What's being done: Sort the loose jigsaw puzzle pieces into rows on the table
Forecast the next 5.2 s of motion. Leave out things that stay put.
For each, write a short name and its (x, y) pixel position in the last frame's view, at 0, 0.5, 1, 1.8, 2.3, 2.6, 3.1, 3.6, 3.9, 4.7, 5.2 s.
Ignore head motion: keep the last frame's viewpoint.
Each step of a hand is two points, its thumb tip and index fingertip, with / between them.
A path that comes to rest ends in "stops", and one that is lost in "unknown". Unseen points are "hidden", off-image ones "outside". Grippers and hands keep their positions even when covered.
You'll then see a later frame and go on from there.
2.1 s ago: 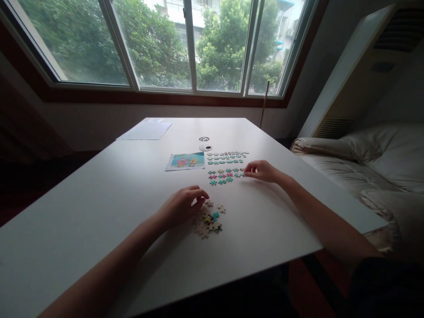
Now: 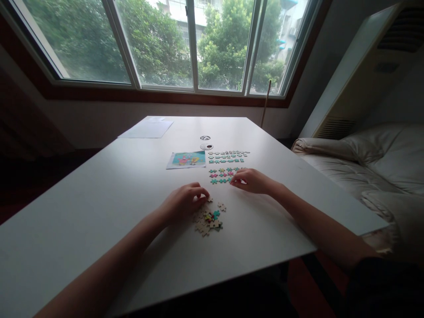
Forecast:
dark multicolored jigsaw piece: (210, 200) (213, 194) (214, 194) (216, 193) (228, 172) (227, 172) (247, 168) (252, 167) (252, 167) hidden hidden
teal jigsaw piece: (222, 207) (222, 207) (222, 207) (222, 207) (222, 207) (220, 206) (210, 200) (210, 199) (210, 198) (207, 192) (207, 190)
left hand: (205, 199)/(209, 200) (209, 192)/(208, 197) (212, 192)/(211, 198) (213, 193)/(211, 198) (210, 198)/(217, 201) (208, 204)/(219, 206) (204, 198)/(208, 199) (202, 197)/(207, 198) (203, 197)/(207, 198) (204, 196)/(204, 198) (202, 193)/(203, 194)
right hand: (234, 184)/(232, 186) (222, 195)/(220, 194) (220, 195)/(219, 195) (222, 193)/(221, 193) (234, 173)/(232, 174) (233, 173)/(232, 174) (251, 169)/(251, 170) (257, 168)/(257, 169) (256, 168)/(255, 168) (240, 178)/(238, 179) (238, 178)/(236, 179)

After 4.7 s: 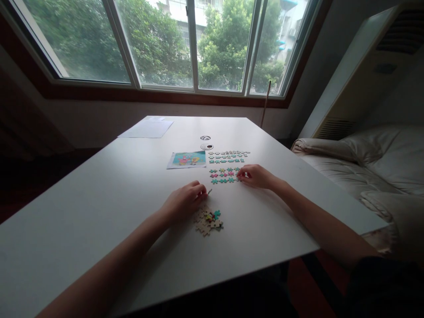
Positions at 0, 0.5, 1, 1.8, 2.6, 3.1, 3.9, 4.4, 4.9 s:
teal jigsaw piece: (209, 192) (208, 190) (207, 193) (208, 197) (215, 193) (215, 192) (215, 199) (216, 189) (221, 181)
left hand: (205, 196)/(205, 198) (204, 193)/(204, 194) (204, 194)/(207, 190) (203, 198)/(203, 196) (213, 194)/(211, 194) (213, 194)/(211, 193) (210, 199)/(214, 200) (209, 191)/(212, 189) (206, 191)/(208, 190)
right hand: (241, 178)/(239, 179) (239, 178)/(237, 179) (227, 194)/(223, 195) (221, 198)/(217, 197) (220, 194)/(218, 193) (220, 194)/(218, 194) (221, 200)/(219, 200) (222, 191)/(221, 191) (228, 183)/(226, 183)

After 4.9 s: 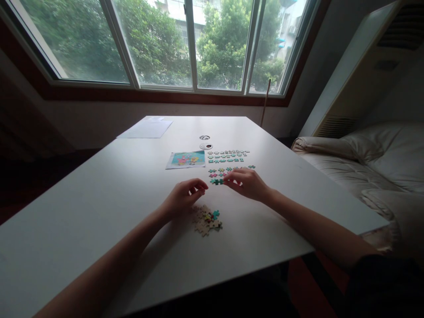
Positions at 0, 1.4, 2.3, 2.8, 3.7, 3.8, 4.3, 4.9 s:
teal jigsaw piece: (219, 181) (246, 177) stops
teal edge jigsaw piece: hidden (197, 207) (198, 207) (198, 208) (214, 195) (214, 195) (214, 190) (213, 185)
left hand: (204, 191)/(206, 190) (193, 201)/(196, 203) (197, 205)/(195, 208) (195, 208)/(195, 209) (214, 196)/(211, 196) (213, 196)/(211, 196) (212, 188)/(211, 197) (213, 189)/(207, 195)
right hand: (226, 183)/(224, 183) (250, 179)/(246, 179) (246, 179)/(244, 181) (244, 179)/(242, 180) (217, 198)/(218, 197) (217, 198)/(217, 197) (222, 190)/(219, 191) (219, 192)/(218, 183)

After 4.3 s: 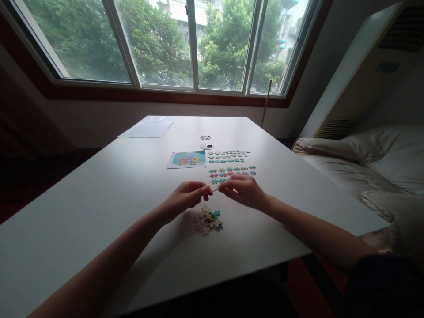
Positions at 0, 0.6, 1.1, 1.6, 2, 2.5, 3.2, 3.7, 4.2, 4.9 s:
teal edge jigsaw piece: (215, 190) (214, 185) (213, 184) (213, 186) (210, 192) (215, 183) (223, 172) (247, 160) stops
teal patterned jigsaw piece: hidden hidden hidden hidden hidden hidden hidden (206, 214) (206, 210) (209, 205)
left hand: (212, 188)/(212, 197) (214, 189)/(208, 195) (215, 190)/(207, 196) (216, 190)/(210, 197) (215, 205)/(211, 208) (205, 197)/(204, 200) (206, 203)/(209, 206) (197, 207)/(208, 212) (198, 205)/(208, 210) (207, 204)/(209, 205)
right hand: (222, 191)/(219, 191) (220, 192)/(218, 184) (216, 193)/(217, 181) (216, 194)/(216, 185) (215, 197)/(213, 190) (220, 190)/(219, 180) (226, 177)/(226, 170) (248, 161)/(249, 159) (245, 163)/(245, 162) (223, 202)/(217, 201)

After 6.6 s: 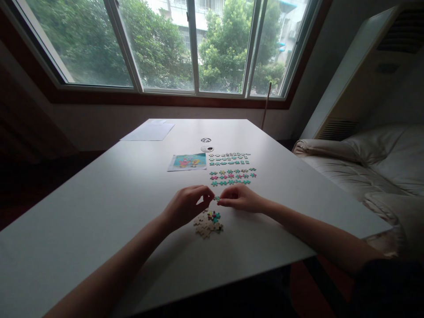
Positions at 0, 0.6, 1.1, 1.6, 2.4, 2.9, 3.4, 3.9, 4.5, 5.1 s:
teal patterned jigsaw piece: (217, 198) (217, 197) (217, 196) (217, 195) (217, 204) (215, 200) (219, 190) (226, 180) (237, 171) (255, 182)
right hand: (219, 204)/(219, 206) (219, 203)/(220, 204) (220, 202)/(221, 203) (220, 200)/(221, 202) (223, 206)/(221, 208) (221, 201)/(220, 199) (226, 191)/(224, 191) (232, 181)/(231, 180) (241, 172)/(243, 173) (260, 182)/(260, 183)

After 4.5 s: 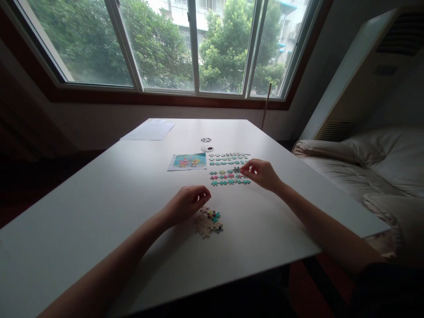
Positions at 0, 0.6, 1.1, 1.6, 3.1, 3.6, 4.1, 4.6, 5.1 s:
teal patterned jigsaw piece: (237, 170) (255, 181) stops
teal green jigsaw piece: hidden hidden hidden hidden (205, 202) (214, 195) (215, 198) (216, 201) (217, 206)
left hand: (208, 198)/(209, 200) (208, 197)/(209, 200) (209, 199)/(210, 201) (209, 201)/(210, 204) (200, 202)/(202, 206) (212, 197)/(210, 202) (213, 198)/(211, 204) (214, 201)/(211, 207) (214, 206)/(211, 213)
right hand: (241, 172)/(243, 172) (259, 182)/(260, 182) (256, 182)/(254, 181) (255, 182)/(253, 182) (225, 215)/(216, 216) (221, 200)/(221, 193) (220, 203)/(219, 196) (220, 205)/(217, 196) (221, 209)/(217, 204)

